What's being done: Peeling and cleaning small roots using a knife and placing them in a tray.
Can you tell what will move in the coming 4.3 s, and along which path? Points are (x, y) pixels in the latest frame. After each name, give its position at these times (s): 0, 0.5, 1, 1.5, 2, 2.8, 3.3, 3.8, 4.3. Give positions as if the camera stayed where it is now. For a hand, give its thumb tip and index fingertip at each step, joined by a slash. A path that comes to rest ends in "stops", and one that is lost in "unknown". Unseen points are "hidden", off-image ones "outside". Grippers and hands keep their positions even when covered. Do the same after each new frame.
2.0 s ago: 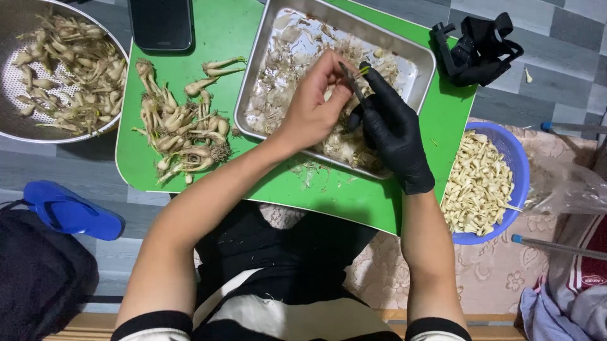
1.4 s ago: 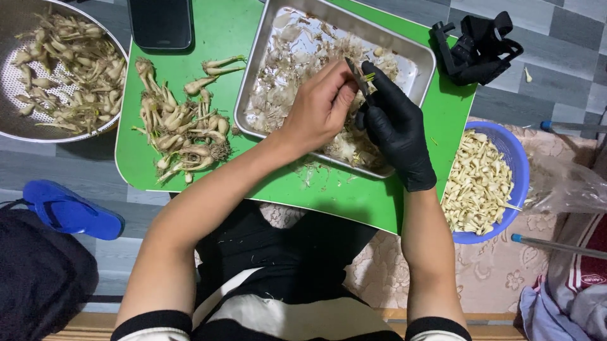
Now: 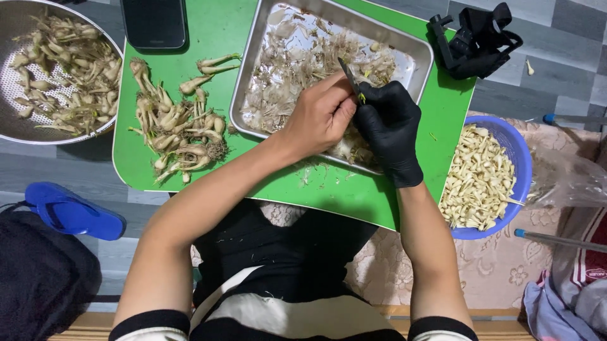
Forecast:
small knife with yellow handle: (357, 87) (350, 89) (356, 82) (383, 84) (377, 78) (385, 68) (391, 61) (393, 56) (381, 45)
small pale root with thin stalk: hidden hidden hidden hidden hidden hidden hidden (206, 24) (339, 80)
left hand: (355, 94)/(354, 106) (342, 86)/(346, 104) (357, 86)/(348, 103) (357, 76)/(356, 92) (367, 86)/(369, 85) (476, 176)/(500, 171) (152, 132)/(151, 119) (199, 32)/(200, 25) (332, 91)/(336, 93)
right hand: (359, 110)/(367, 99) (355, 110)/(358, 94) (356, 105)/(363, 93) (390, 90)/(385, 67) (383, 85)/(380, 54) (423, 73)/(453, 36) (391, 69)/(394, 25) (393, 70)/(400, 29) (381, 57)/(385, 22)

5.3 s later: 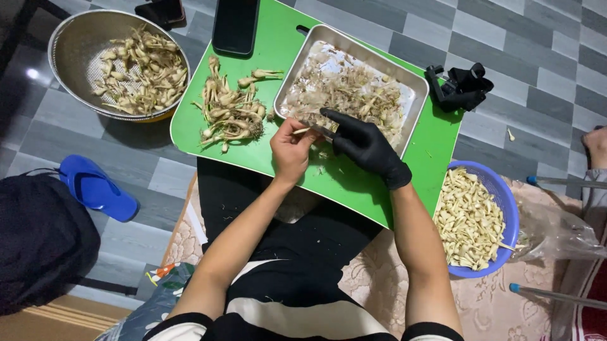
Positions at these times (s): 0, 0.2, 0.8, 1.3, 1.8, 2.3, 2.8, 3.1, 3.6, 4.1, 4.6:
small knife with yellow handle: (330, 134) (328, 134) (333, 126) (329, 130) (326, 130) (330, 126) (369, 116) (359, 110) (369, 138) (347, 147) (345, 151)
small pale root with thin stalk: (303, 131) (302, 133) (307, 125) (306, 126) (304, 127) (314, 131) (351, 105) (353, 114) (323, 126) (333, 136) (334, 143)
left hand: (322, 128)/(314, 130) (319, 129)/(312, 129) (322, 129)/(313, 122) (320, 131)/(313, 123) (320, 129)/(312, 124) (330, 131)/(323, 127) (360, 111)/(360, 103) (354, 117)/(352, 114) (326, 127)/(330, 124) (331, 136)/(335, 135) (334, 143)/(334, 143)
right hand: (335, 141)/(326, 113) (332, 141)/(323, 116) (337, 138)/(328, 118) (334, 138)/(325, 117) (332, 140)/(324, 119) (335, 136)/(333, 122) (377, 114)/(375, 115) (362, 122)/(364, 115) (368, 146)/(366, 126) (353, 159)/(355, 133) (347, 164)/(348, 143)

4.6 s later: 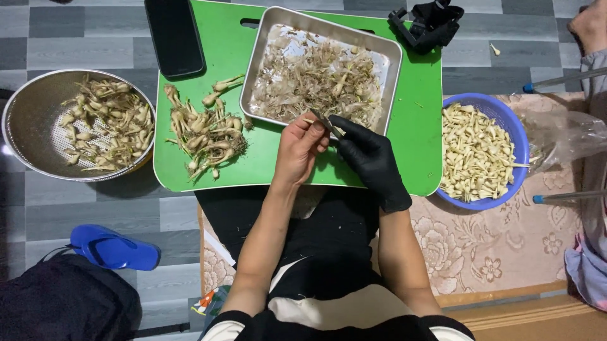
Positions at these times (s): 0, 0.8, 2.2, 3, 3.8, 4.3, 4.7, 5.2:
small knife with yellow handle: (335, 131) (346, 115) (345, 135) (353, 125) (340, 142) (341, 140) (342, 127) (390, 92)
small pale root with thin stalk: (321, 124) (331, 132) (330, 139) (320, 123) (330, 136) (332, 139) (336, 135) (364, 133)
left hand: (321, 123)/(321, 122) (338, 137)/(338, 130) (346, 139)/(341, 134) (320, 122)/(319, 117) (335, 138)/(332, 136) (342, 136)/(337, 140) (346, 133)/(340, 140) (363, 139)/(360, 136)
right hand: (340, 143)/(336, 120) (349, 125)/(348, 116) (347, 132)/(344, 121) (357, 140)/(353, 113) (345, 153)/(339, 129) (346, 148)/(341, 131) (346, 141)/(347, 132) (368, 113)/(377, 112)

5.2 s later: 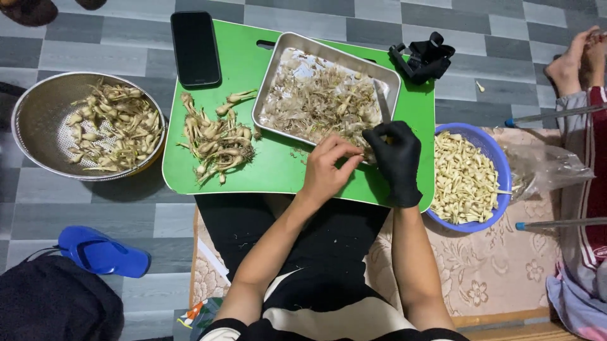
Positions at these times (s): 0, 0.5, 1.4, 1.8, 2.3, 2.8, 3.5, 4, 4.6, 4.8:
small knife with yellow handle: (386, 118) (383, 145) (371, 122) (365, 111) (360, 114) (360, 116) (355, 120) (359, 120) (359, 131) (361, 125)
slender root with yellow-green tip: hidden hidden (349, 83) (351, 117) (346, 123) (342, 123) stops
left hand: (363, 158)/(360, 154) (355, 156)/(355, 148) (347, 101)/(350, 78) (346, 130)/(350, 122) (343, 128)/(343, 125) (337, 126)/(340, 127) (335, 122)/(339, 122) (337, 128)/(339, 123) stops
right hand: (367, 135)/(374, 135) (367, 150)/(378, 120) (459, 143)/(472, 124) (354, 128)/(356, 118) (349, 130)/(352, 125) (345, 130)/(348, 124) (337, 135)/(345, 124) (345, 133)/(349, 126) (344, 135)/(344, 128) (346, 133)/(346, 122)

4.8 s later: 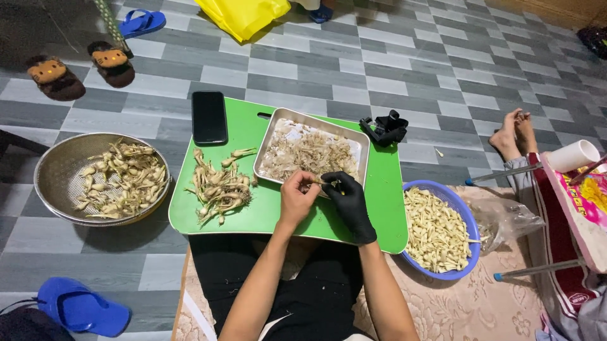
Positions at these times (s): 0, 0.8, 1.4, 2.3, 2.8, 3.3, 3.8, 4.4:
small knife with yellow handle: (335, 182) (358, 180) (350, 190) (349, 199) (346, 191) (344, 189) (344, 192) (340, 195)
rectangular metal tray: (312, 154) (312, 154) (311, 153) (307, 173) stops
slender root with yellow-green tip: (320, 183) (345, 170) (337, 181) (335, 182) (328, 189) (326, 190) (325, 192) (323, 196)
left hand: (316, 186)/(315, 183) (315, 177)/(315, 175) (328, 184)/(324, 186) (331, 207)/(327, 203) (325, 194)/(326, 187) (325, 197)/(323, 191) (323, 199)/(323, 193) (322, 202)/(321, 196)
right hand: (324, 189)/(323, 180) (348, 170)/(345, 169) (338, 183)/(339, 177) (336, 188)/(337, 180) (329, 197)/(332, 190) (328, 199)/(330, 192) (327, 198)/(328, 193) (326, 204)/(327, 198)

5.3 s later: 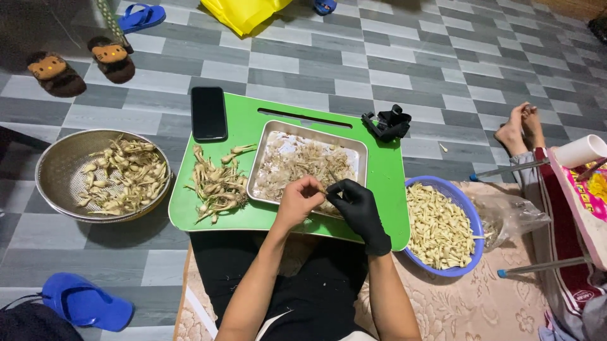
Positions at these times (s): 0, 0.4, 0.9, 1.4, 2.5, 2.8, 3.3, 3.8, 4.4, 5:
small knife with yellow handle: (340, 190) (337, 193) (347, 191) (348, 194) (331, 209) (332, 212) (326, 205) (333, 214) (346, 206) (332, 212)
slender root with yellow-green tip: (324, 191) (321, 193) (331, 187) (326, 191) (319, 190) (319, 190) (315, 188) (313, 188) (303, 187) (314, 195)
left hand: (324, 198)/(322, 193) (322, 201)/(321, 195) (322, 189)/(323, 189) (331, 200)/(322, 184) (329, 202)/(323, 198) (326, 199)/(323, 196) (321, 197)/(314, 191) (317, 193)/(314, 189) (314, 191)/(310, 177) (326, 207)/(318, 190)
right hand: (327, 200)/(329, 194) (326, 203)/(327, 199) (336, 193)/(337, 184) (331, 189)/(331, 186) (329, 207)/(322, 187) (333, 200)/(324, 183) (329, 205)/(322, 188) (333, 201)/(327, 182) (350, 192)/(348, 172) (330, 218)/(327, 195)

